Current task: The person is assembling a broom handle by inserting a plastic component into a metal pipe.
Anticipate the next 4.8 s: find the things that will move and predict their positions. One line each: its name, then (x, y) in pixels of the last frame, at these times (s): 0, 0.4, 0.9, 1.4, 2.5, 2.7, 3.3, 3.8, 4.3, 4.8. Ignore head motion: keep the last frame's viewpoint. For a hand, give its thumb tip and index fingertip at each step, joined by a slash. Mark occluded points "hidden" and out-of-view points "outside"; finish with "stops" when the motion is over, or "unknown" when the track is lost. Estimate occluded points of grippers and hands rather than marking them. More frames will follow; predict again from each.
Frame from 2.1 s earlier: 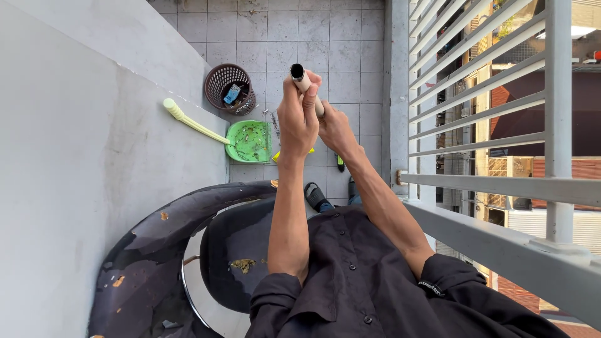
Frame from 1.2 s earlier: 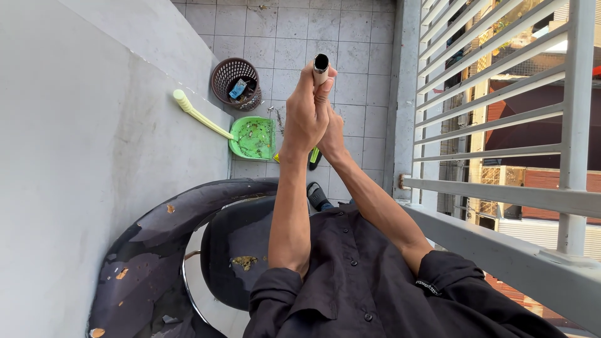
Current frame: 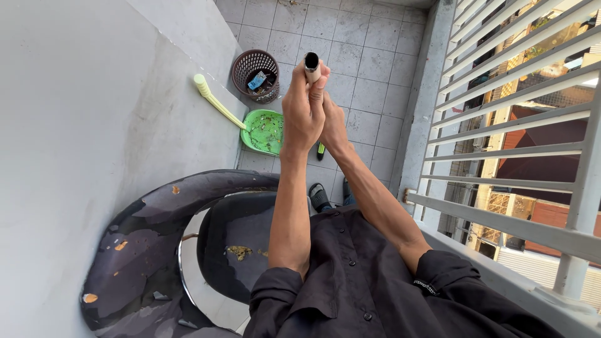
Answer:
broom with beige handle and green head: (315, 90) (312, 102) (307, 110) (288, 110) (279, 105) (283, 105) (278, 103) (272, 107) (270, 103) (265, 104)
yellow snack wrapper: (278, 151) (278, 151) (278, 151) hidden hidden (253, 158) (247, 156) (247, 156) (237, 156) (231, 178)
left hand: (321, 76)/(321, 65) (308, 83)/(310, 74) (303, 94)/(304, 88) (288, 100)/(287, 89) (278, 99)/(274, 82) (281, 99)/(277, 81) (274, 97)/(270, 79) (266, 99)/(267, 84) (266, 99)/(266, 83) (259, 99)/(259, 83)
right hand: (304, 109)/(311, 96) (305, 120)/(315, 115) (302, 124)/(310, 118) (279, 131)/(286, 107) (269, 128)/(273, 106) (272, 125)/(274, 114) (270, 123)/(274, 111) (270, 131)/(275, 116) (265, 125)/(268, 104) (256, 120)/(260, 100)

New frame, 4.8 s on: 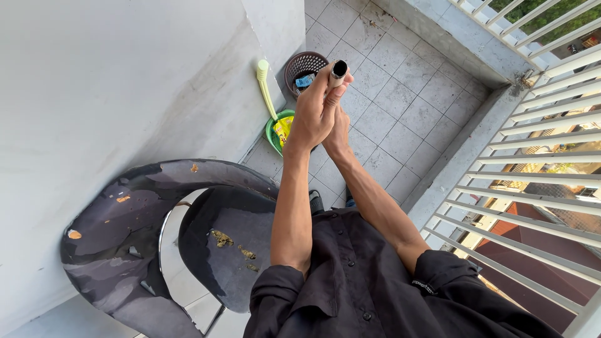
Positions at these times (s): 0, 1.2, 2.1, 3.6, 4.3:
broom with beige handle and green head: (333, 94) (342, 115) (340, 109) (352, 117) (354, 122)
left hand: (341, 83)/(345, 70) (356, 110)/(348, 107) (358, 103)/(350, 102) (373, 105)/(364, 110) (377, 108)/(368, 113)
right hand: (314, 109)/(323, 92) (341, 120)/(342, 119) (340, 116)/(340, 115) (355, 125)/(352, 123) (349, 127)/(347, 127)

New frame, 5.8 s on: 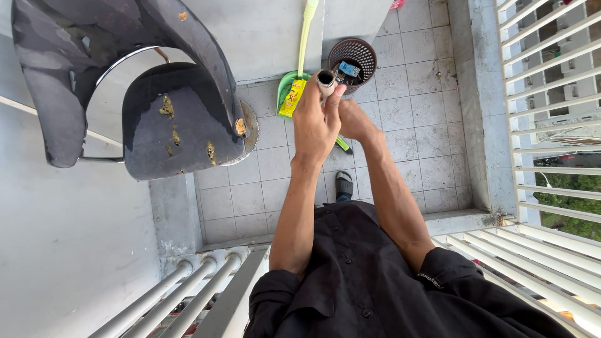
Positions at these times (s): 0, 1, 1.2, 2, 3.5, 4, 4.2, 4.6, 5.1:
broom with beige handle and green head: (328, 93) (310, 89) (307, 89) (308, 81) (303, 74) (301, 74) (303, 75) (311, 100) (347, 117)
left hand: (341, 86)/(329, 74) (321, 80)/(313, 74) (316, 80)/(311, 76) (316, 75)/(312, 64) (308, 65)/(307, 52) (307, 67)/(304, 50) (307, 71)/(301, 47) (297, 104)/(304, 86) (346, 128)/(337, 124)
right hand: (324, 117)/(322, 111) (311, 113)/(308, 107) (309, 113)/(308, 108) (308, 110)/(308, 103) (293, 105)/(298, 98) (291, 104)/(294, 93) (297, 106)/(296, 95) (305, 114)/(304, 108) (346, 126)/(346, 120)

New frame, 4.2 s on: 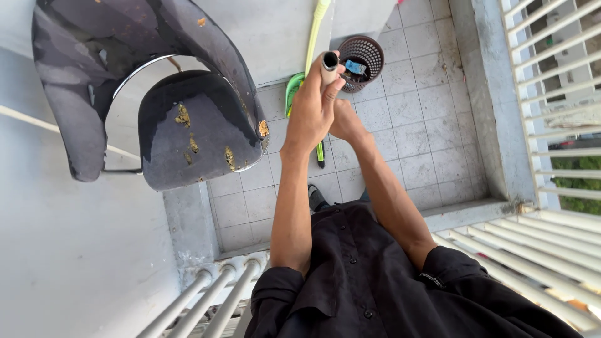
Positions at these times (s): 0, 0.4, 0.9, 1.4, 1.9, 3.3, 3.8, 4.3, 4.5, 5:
broom with beige handle and green head: (328, 83) (338, 107) (374, 122) (370, 157) (346, 152) (331, 105) (326, 106) (325, 98) (326, 97) (326, 85)
left hand: (341, 80)/(334, 56) (326, 112)/(331, 94) (370, 133)/(361, 129) (371, 163)/(360, 157) (346, 155)/(335, 150) (329, 110)/(319, 111) (326, 115)/(315, 115) (325, 107)/(315, 110) (324, 105)/(314, 108) (324, 89)/(315, 93)
right hand: (318, 113)/(316, 102) (331, 122)/(330, 115) (378, 132)/(377, 126) (368, 168)/(369, 163) (344, 157)/(344, 153) (329, 95)/(327, 95) (323, 86)/(319, 85) (328, 80)/(324, 82) (327, 82)/(325, 82) (325, 73)/(324, 71)

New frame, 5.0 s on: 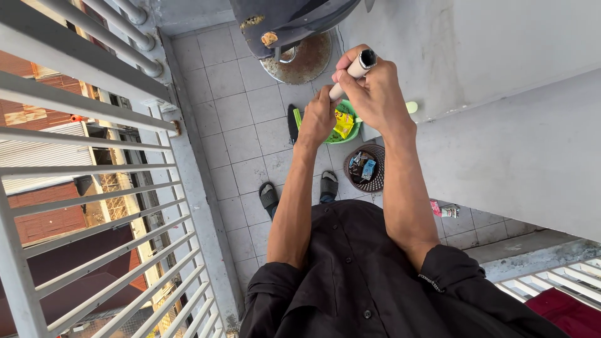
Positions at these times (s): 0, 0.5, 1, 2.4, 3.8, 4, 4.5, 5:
broom with beige handle and green head: (338, 90) (348, 89) (350, 89) (343, 88) (343, 88) (343, 87) (342, 89) (332, 87)
left hand: (339, 98)/(334, 90) (351, 95)/(346, 87) (350, 98)/(349, 85) (338, 100)/(336, 90) (346, 94)/(342, 83) (347, 93)/(341, 81) (345, 97)/(341, 87) (330, 99)/(329, 87)
right hand: (342, 73)/(343, 71) (354, 70)/(354, 64) (357, 67)/(356, 62) (356, 68)/(354, 64) (347, 68)/(347, 64) (347, 64)/(347, 61) (348, 64)/(347, 58) (325, 68)/(334, 57)

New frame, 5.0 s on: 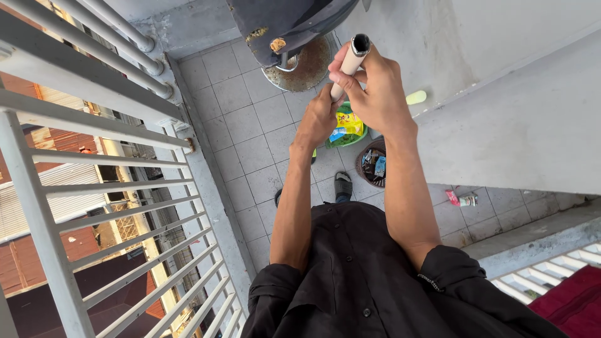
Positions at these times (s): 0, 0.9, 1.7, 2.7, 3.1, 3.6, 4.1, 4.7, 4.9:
broom with beige handle and green head: (339, 90) (305, 105) (198, 170) (155, 296) (146, 298) (145, 300) (141, 306) (128, 321) (137, 308)
left hand: (338, 102)/(336, 90) (319, 114)/(309, 100) (228, 161)/(219, 161) (193, 272)/(177, 281) (179, 275)/(165, 282) (174, 278)/(164, 285) (168, 284)/(157, 295) (157, 293)/(148, 306) (156, 253)/(143, 263)
right hand: (332, 70)/(341, 59) (286, 89)/(294, 72) (169, 176)/(153, 161) (136, 314)/(115, 314) (119, 320)/(102, 319) (122, 320)/(99, 321) (125, 319)/(106, 317) (126, 291)/(113, 282) (139, 242)/(123, 233)

